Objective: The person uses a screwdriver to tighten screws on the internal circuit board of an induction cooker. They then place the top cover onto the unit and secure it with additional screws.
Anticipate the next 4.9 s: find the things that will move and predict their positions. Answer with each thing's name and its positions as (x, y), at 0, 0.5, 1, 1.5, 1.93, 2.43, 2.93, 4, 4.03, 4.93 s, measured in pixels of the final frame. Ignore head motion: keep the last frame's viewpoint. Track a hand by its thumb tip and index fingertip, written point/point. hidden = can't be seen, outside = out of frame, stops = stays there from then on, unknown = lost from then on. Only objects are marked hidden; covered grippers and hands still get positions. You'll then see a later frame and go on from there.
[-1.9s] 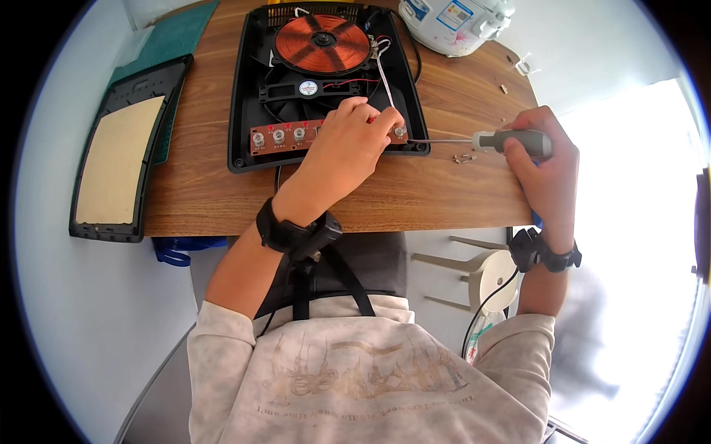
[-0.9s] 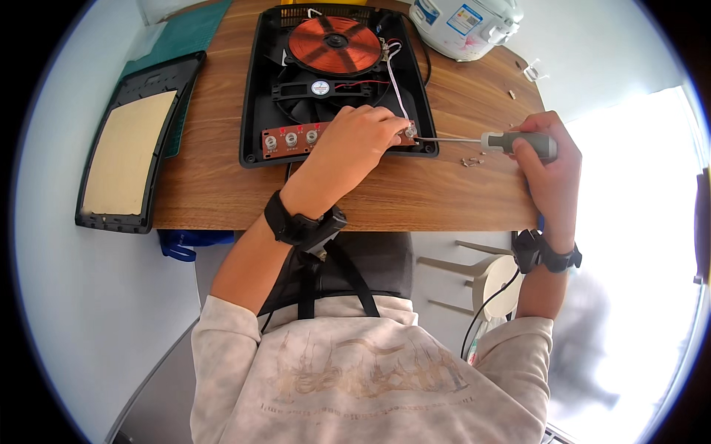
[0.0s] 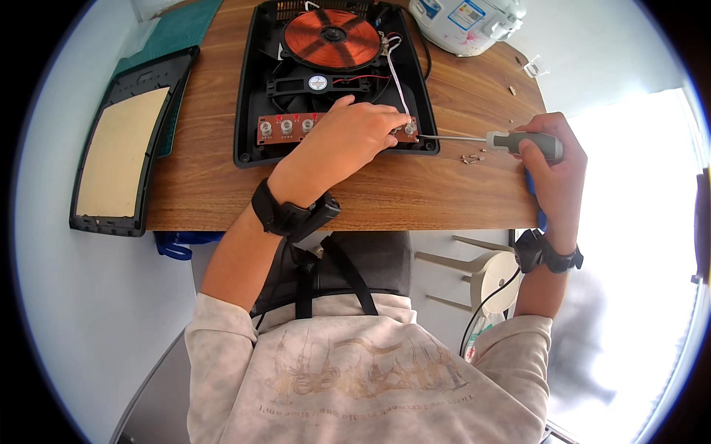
grey-handled screwdriver: (495, 140) (494, 139) (479, 120) (472, 110) (472, 116) (458, 104) (468, 107) (475, 115) (478, 117) (494, 149)
right hand: (522, 139)/(526, 130) (520, 138)/(525, 129) (509, 117)/(508, 101) (509, 107)/(498, 77) (479, 83)/(504, 88) (497, 84)/(480, 45) (486, 56)/(510, 75) (479, 98)/(500, 93) (485, 106)/(505, 101) (503, 164)/(503, 142)

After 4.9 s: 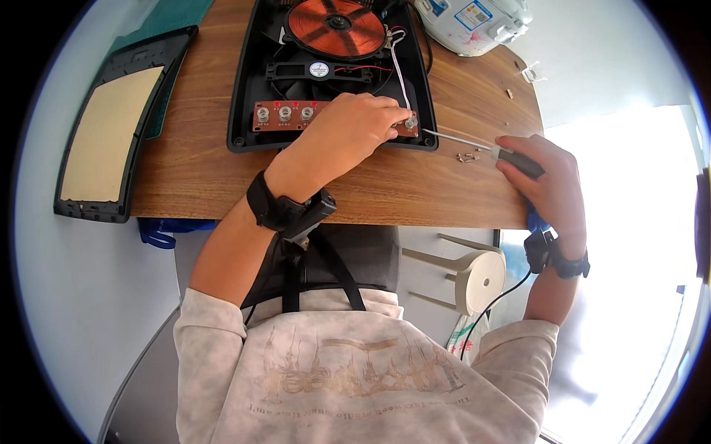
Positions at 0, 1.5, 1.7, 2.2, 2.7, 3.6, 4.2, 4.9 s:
grey-handled screwdriver: (493, 150) (496, 129) (496, 130) (495, 129) (477, 108) (484, 141) (505, 129) (490, 133)
right hand: (502, 165)/(503, 143) (513, 141)/(505, 121) (512, 142)/(504, 122) (509, 140)/(503, 120) (500, 111)/(484, 95) (487, 139)/(507, 142) (519, 143)/(520, 129) (516, 141)/(507, 136)

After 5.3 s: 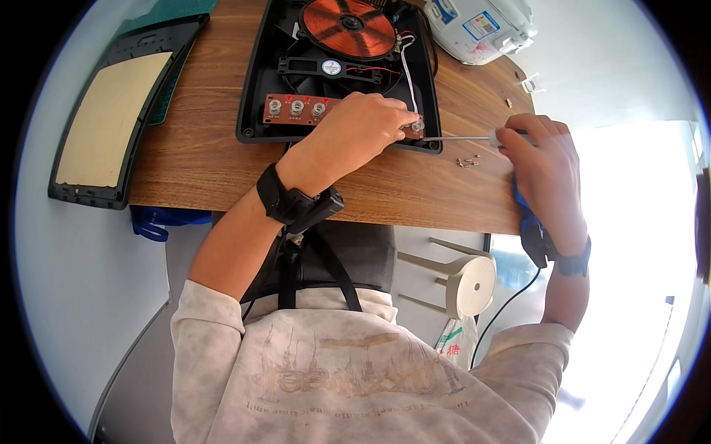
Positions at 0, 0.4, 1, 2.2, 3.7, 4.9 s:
grey-handled screwdriver: (493, 138) (495, 133) (484, 112) (504, 145) (488, 123) (493, 138)
right hand: (517, 147)/(507, 140) (525, 146)/(511, 137) (508, 112)/(497, 106) (512, 154)/(510, 135) (505, 124)/(501, 119) (500, 149)/(498, 129)

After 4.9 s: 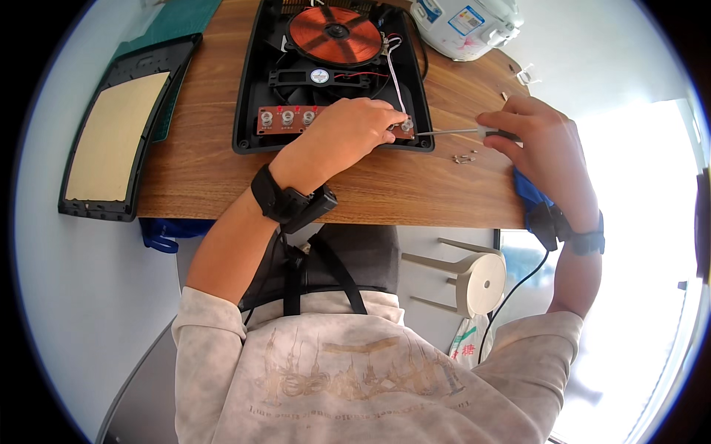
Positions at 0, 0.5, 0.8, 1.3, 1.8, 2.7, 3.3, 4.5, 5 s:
grey-handled screwdriver: (483, 131) (481, 127) (475, 113) (469, 100) (476, 134) (484, 125) (482, 117) (480, 111) (481, 108)
right hand: (491, 140)/(488, 121) (493, 134)/(486, 118) (489, 115)/(475, 104) (479, 101)/(467, 93) (476, 128)/(489, 129) (495, 127)/(489, 113) (493, 120)/(483, 104) (493, 113)/(480, 98) (493, 110)/(480, 95)

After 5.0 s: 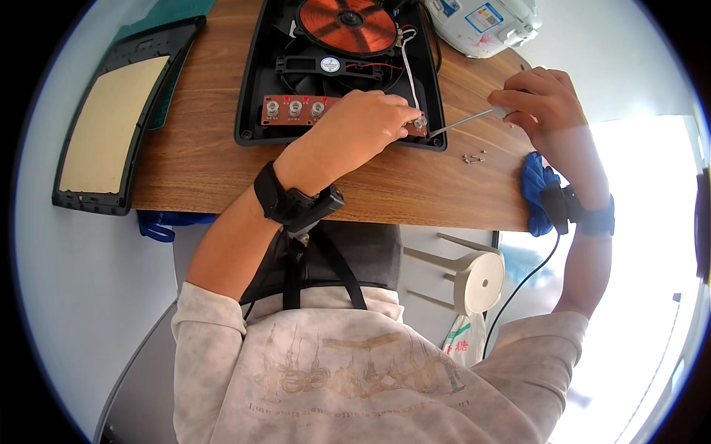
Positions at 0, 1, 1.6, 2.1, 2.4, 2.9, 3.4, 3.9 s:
grey-handled screwdriver: (498, 110) (486, 100) (497, 141) (519, 163) (488, 150) (468, 144) (475, 146) (480, 157)
left hand: (400, 133)/(413, 113) (398, 138)/(414, 118) (400, 132)/(412, 114) (398, 131)/(410, 113) (393, 129)/(411, 107) (266, 107)/(264, 66) (271, 130)/(265, 97) (266, 138)/(267, 108)
right hand: (510, 113)/(498, 97) (499, 101)/(488, 90) (495, 130)/(512, 149) (518, 163)/(516, 169) (474, 156)/(483, 157) (458, 151)/(466, 155) (465, 154)/(471, 156) (473, 164)/(480, 162)

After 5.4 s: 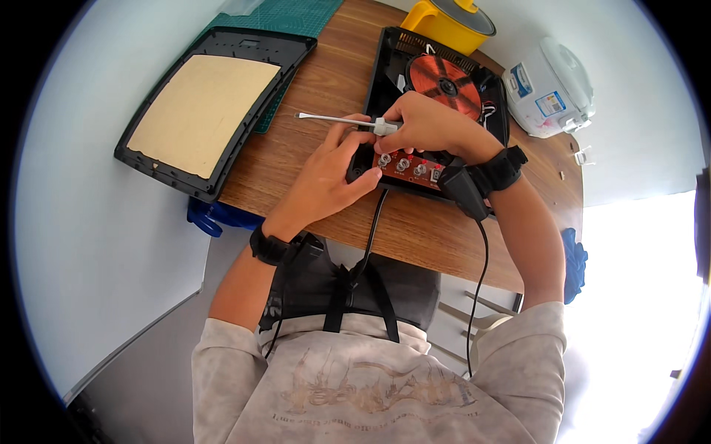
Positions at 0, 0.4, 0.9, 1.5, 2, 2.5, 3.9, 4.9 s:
grey-handled screwdriver: (378, 127) (377, 128) (383, 123) (431, 130) (485, 124) (494, 130) (475, 137) (468, 135)
left hand: (374, 173)/(374, 143) (374, 172)/(372, 144) (373, 172)/(372, 144) (371, 173)/(375, 154) (368, 168)/(369, 143) (366, 145)/(369, 137) (355, 149)/(368, 141) (357, 145)/(362, 140)
right hand: (380, 152)/(383, 147) (380, 154)/(380, 140) (379, 149)/(385, 141) (447, 151)/(447, 123) (486, 143)/(493, 121) (492, 148)/(499, 128) (476, 155)/(485, 135) (467, 157)/(479, 131)

